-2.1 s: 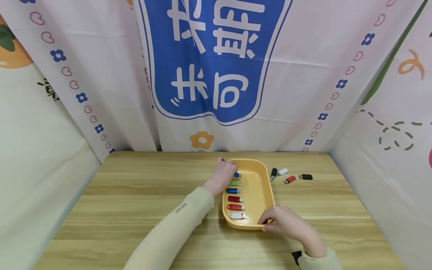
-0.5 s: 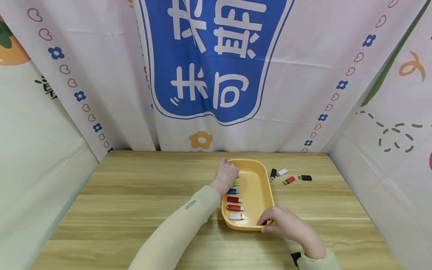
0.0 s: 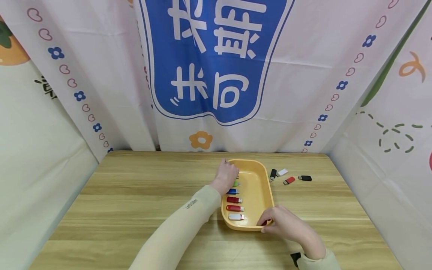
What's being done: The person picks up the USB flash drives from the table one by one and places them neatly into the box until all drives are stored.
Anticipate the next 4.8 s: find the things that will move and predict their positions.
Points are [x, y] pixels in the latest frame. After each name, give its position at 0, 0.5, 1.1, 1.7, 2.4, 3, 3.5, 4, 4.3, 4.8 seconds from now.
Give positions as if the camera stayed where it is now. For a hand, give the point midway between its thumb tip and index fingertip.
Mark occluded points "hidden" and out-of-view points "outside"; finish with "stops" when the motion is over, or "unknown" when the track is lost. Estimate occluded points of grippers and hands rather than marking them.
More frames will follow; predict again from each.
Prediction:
left hand: [225, 177] [225, 176] [225, 173] [227, 168] [223, 177] [220, 190] [220, 194] stops

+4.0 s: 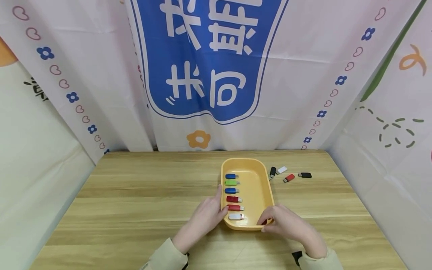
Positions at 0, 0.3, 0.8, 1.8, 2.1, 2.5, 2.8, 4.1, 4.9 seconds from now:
green USB flash drive: hidden hidden [268, 177] [268, 177] [268, 177] [268, 177] [269, 175] [268, 173] [275, 167]
right hand: [253, 228] [253, 228] [252, 228] [270, 177] [267, 175] [262, 174] [260, 175] [263, 175] [272, 169]

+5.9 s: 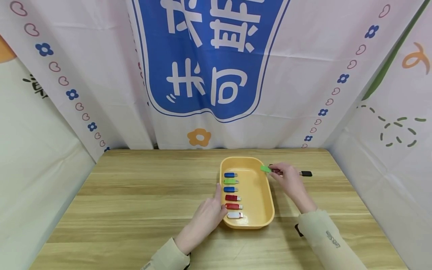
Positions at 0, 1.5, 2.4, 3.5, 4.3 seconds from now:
green USB flash drive: [267, 170] [252, 203] [252, 212] stops
right hand: [263, 170] [249, 202] [247, 211] [248, 216] [248, 216]

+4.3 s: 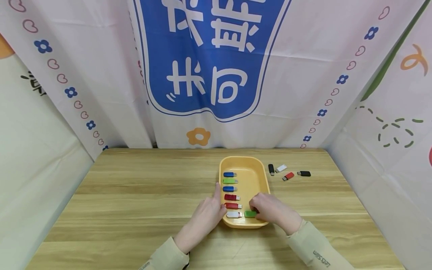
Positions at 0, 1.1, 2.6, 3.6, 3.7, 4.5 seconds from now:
right hand: [248, 215] [245, 202] [267, 167] [267, 171] stops

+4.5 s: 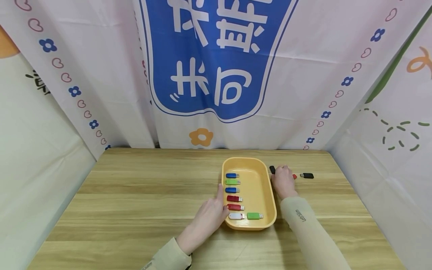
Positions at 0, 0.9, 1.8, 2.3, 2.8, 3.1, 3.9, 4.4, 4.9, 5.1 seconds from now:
black USB flash drive: [273, 170] [271, 167] [270, 161] [268, 161] [261, 172] [257, 180] [252, 196] [252, 202] [254, 204] [254, 205]
right hand: [269, 174] [268, 170] [267, 163] [265, 163] [258, 173] [253, 181] [249, 195] [250, 201] [251, 204] [252, 204]

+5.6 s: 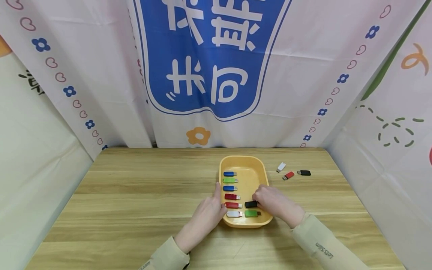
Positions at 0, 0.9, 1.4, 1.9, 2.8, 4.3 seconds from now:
right hand: [250, 203] [251, 204] [252, 204] [248, 195] [250, 181] [282, 178]

